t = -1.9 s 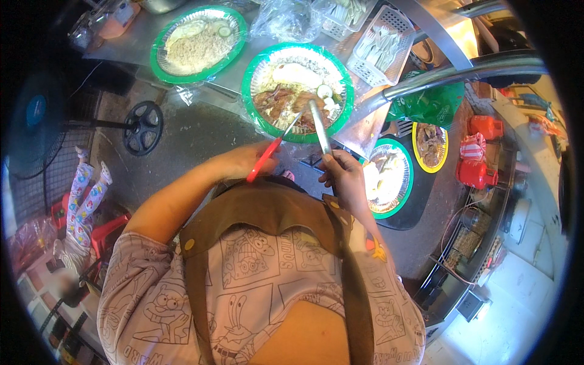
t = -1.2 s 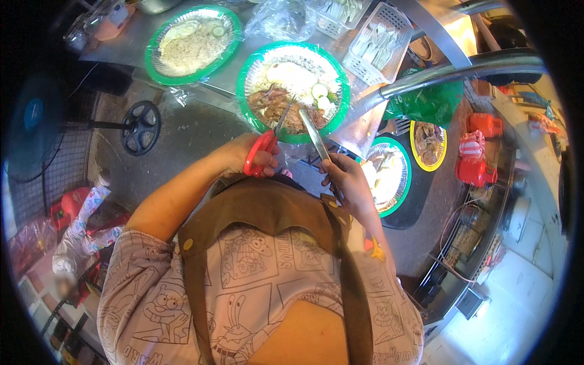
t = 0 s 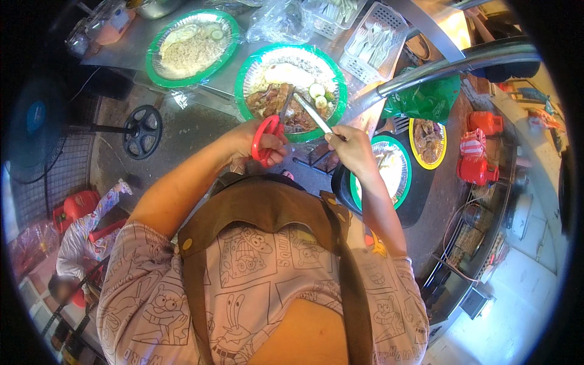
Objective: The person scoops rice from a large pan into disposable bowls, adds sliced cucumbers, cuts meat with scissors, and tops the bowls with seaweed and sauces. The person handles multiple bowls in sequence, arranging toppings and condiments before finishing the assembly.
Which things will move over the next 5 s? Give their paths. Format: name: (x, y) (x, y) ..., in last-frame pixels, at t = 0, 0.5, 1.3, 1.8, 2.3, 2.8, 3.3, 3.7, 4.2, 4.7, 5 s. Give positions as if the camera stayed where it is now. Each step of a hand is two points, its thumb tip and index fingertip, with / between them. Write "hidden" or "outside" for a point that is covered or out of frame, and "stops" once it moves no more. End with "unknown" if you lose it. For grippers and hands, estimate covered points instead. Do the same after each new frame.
red-handled scissors: (276, 129) (244, 156) (266, 156) (279, 154) (290, 149) (289, 155) (296, 149) (291, 155) (263, 161) (257, 125) (257, 147)
metal tongs: (316, 117) (319, 113) (333, 145) (333, 139) (338, 138) (343, 134) (338, 122) (336, 125) (329, 133) (380, 147) (394, 152)
left hand: (282, 144)/(284, 141) (251, 170)/(252, 173) (271, 174)/(270, 166) (284, 171)/(285, 163) (300, 160)/(298, 156) (297, 170)/(298, 157) (307, 160)/(304, 154) (305, 163)/(301, 159) (274, 170)/(264, 178) (276, 140)/(270, 127) (272, 145)/(266, 138)
right hand: (328, 137)/(330, 138) (331, 135)/(341, 131) (343, 163)/(337, 167) (350, 154)/(350, 160) (345, 148)/(341, 151) (354, 146)/(351, 149) (357, 135)/(352, 136) (350, 142)/(352, 142) (341, 154)/(344, 150) (381, 170)/(386, 164) (389, 176)/(388, 174)

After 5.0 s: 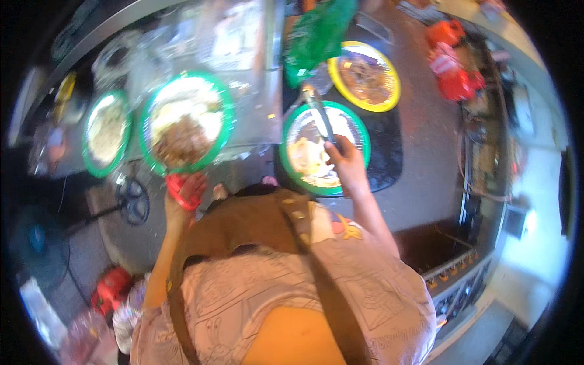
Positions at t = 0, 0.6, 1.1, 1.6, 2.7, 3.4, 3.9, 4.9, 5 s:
red-handled scissors: (181, 187) (168, 208) (216, 157) (341, 111) (357, 101) (354, 98) (311, 112) (193, 181) (194, 181)
metal tongs: (321, 117) (370, 92) (372, 85) (378, 105) (400, 97) (378, 111) (341, 98) (230, 147) (231, 148)
piece of grilled meat: hidden hidden hidden (372, 82) (394, 72) (379, 81) (335, 66) (202, 137) (202, 138)
left hand: (190, 179)/(186, 174) (177, 199)/(170, 194) (227, 162)/(227, 148) (351, 113)/(344, 123) (360, 112)/(352, 117) (362, 107)/(358, 110) (322, 122)/(321, 124) (202, 190)/(206, 188) (203, 190)/(208, 188)
right hand: (326, 145)/(329, 142) (378, 108)/(386, 106) (378, 103)/(386, 100) (383, 126)/(388, 122) (399, 110)/(393, 111) (377, 120)/(373, 123) (339, 122)/(333, 119) (248, 164)/(252, 165) (248, 165)/(252, 166)

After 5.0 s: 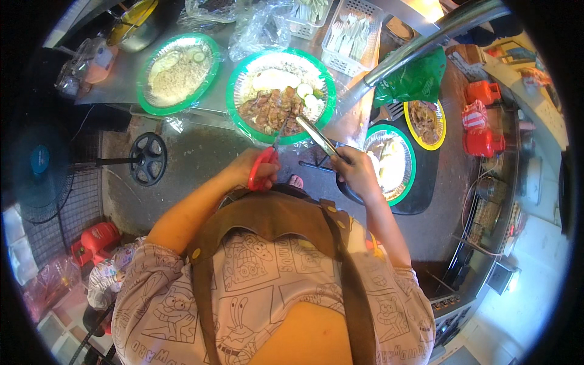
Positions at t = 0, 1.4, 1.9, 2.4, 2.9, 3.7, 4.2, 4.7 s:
red-handled scissors: (270, 157) (267, 144) (249, 141) (352, 160) (416, 121) (412, 116) hidden hidden
metal tongs: (319, 139) (309, 124) (312, 116) (394, 151) (430, 157) (436, 141) (214, 81) (153, 73)
left hand: (276, 168)/(277, 168) (278, 151)/(280, 155) (258, 145)/(259, 151) (364, 172)/(336, 168) (413, 131)/(403, 123) (403, 149)/(409, 124) (205, 119)/(202, 93) (145, 97)/(144, 89)
right hand: (333, 159)/(334, 161) (318, 145)/(322, 147) (322, 139)/(325, 141) (394, 164)/(384, 161) (425, 163)/(422, 162) (426, 147)/(426, 139) (244, 116)/(247, 93) (189, 100)/(193, 90)

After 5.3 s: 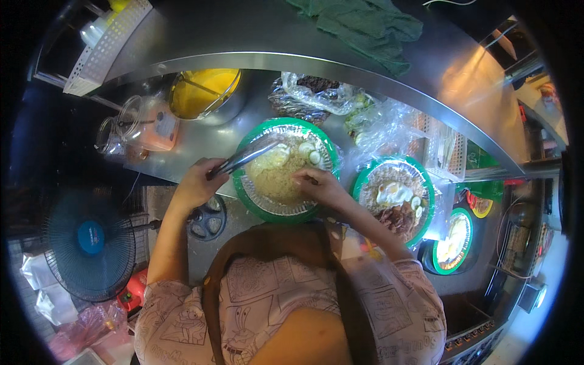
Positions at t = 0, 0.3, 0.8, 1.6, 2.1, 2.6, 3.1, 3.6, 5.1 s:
metal tongs: (243, 157) (249, 157) hidden hidden hidden (282, 106) (264, 181) (253, 125) (264, 175)
clear plastic bag of dark topping: (317, 91) (317, 91) (310, 82) (305, 89) (309, 90) (317, 81) stops
left hand: (227, 175)/(224, 160) (228, 173)/(231, 157) (275, 96)/(270, 91) (273, 92)/(275, 78) (283, 90)/(291, 79) (256, 116)/(269, 101) (233, 195)/(243, 176) (228, 143)/(235, 120) (234, 188)/(243, 170)
right hand: (296, 183)/(294, 177) (302, 180)/(301, 175) (328, 89)/(328, 78) (329, 81)/(335, 71) (323, 79)/(335, 65) (319, 105)/(323, 94) (307, 192)/(313, 176) (317, 178)/(316, 168) (309, 185)/(313, 168)

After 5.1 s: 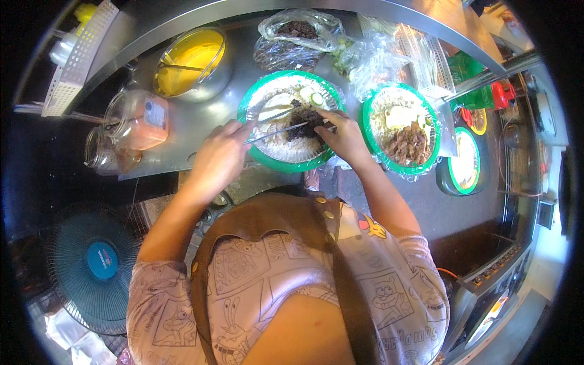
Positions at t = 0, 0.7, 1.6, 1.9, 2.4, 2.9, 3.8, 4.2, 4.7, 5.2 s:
metal tongs: (274, 125) (277, 123) (265, 36) (256, 60) (263, 126) (268, 127) hidden hidden hidden hidden
clear plastic bag of dark topping: (299, 30) (299, 30) (288, 46) (298, 33) (301, 37) stops
left hand: (246, 147)/(251, 125) (244, 140)/(252, 120) (252, 48)/(256, 39) (230, 82)/(233, 65) (234, 152)/(239, 130) (233, 154)/(239, 132) (288, 43)/(284, 25) (343, 40)/(354, 22) outside unknown
right hand: (318, 129)/(318, 111) (320, 117)/(319, 113) (301, 34)/(304, 22) (319, 40)/(318, 38) (320, 124)/(318, 117) (328, 124)/(321, 118) (379, 132)/(389, 112) (402, 25)/(410, 1) outside outside

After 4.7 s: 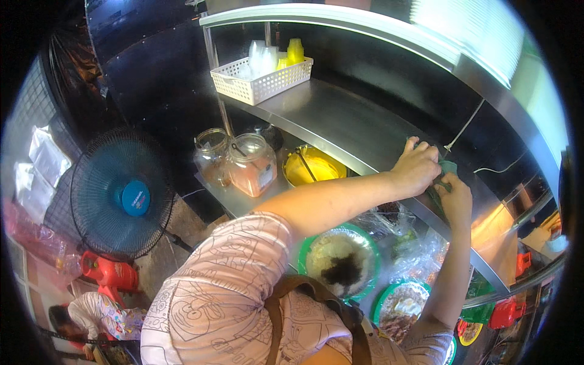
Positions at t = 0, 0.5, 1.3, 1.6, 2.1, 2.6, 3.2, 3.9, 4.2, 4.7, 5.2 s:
green cloth: (443, 173) (434, 162) (441, 178) stops
small yellow sauce cup: hidden hidden (293, 63) (296, 96) (360, 173) (387, 268) (379, 283) (342, 197) (315, 149) (301, 152) (369, 291)
squeeze bottle of dark sauce: hidden outside outside outside outside (338, 191) (340, 188) (266, 117) (266, 107) outside hidden
left hand: (428, 178)/(429, 176) (306, 41)/(304, 32) (294, 76)/(293, 55) (280, 18)/outside outside (287, 175)/(339, 160) (320, 165)/(384, 195) (244, 105)/(268, 91) (236, 122)/(249, 82) outside unknown
right hand: (438, 187)/(445, 182) (421, 170)/(434, 155) (308, 70)/(297, 72) (299, 89)/(306, 78) (333, 171)/(374, 156) (369, 280)/(399, 250) (361, 294)/(392, 265) (330, 213)/(353, 177) (314, 159)/(329, 124) (290, 163)/(319, 131) (352, 293)/(391, 288)

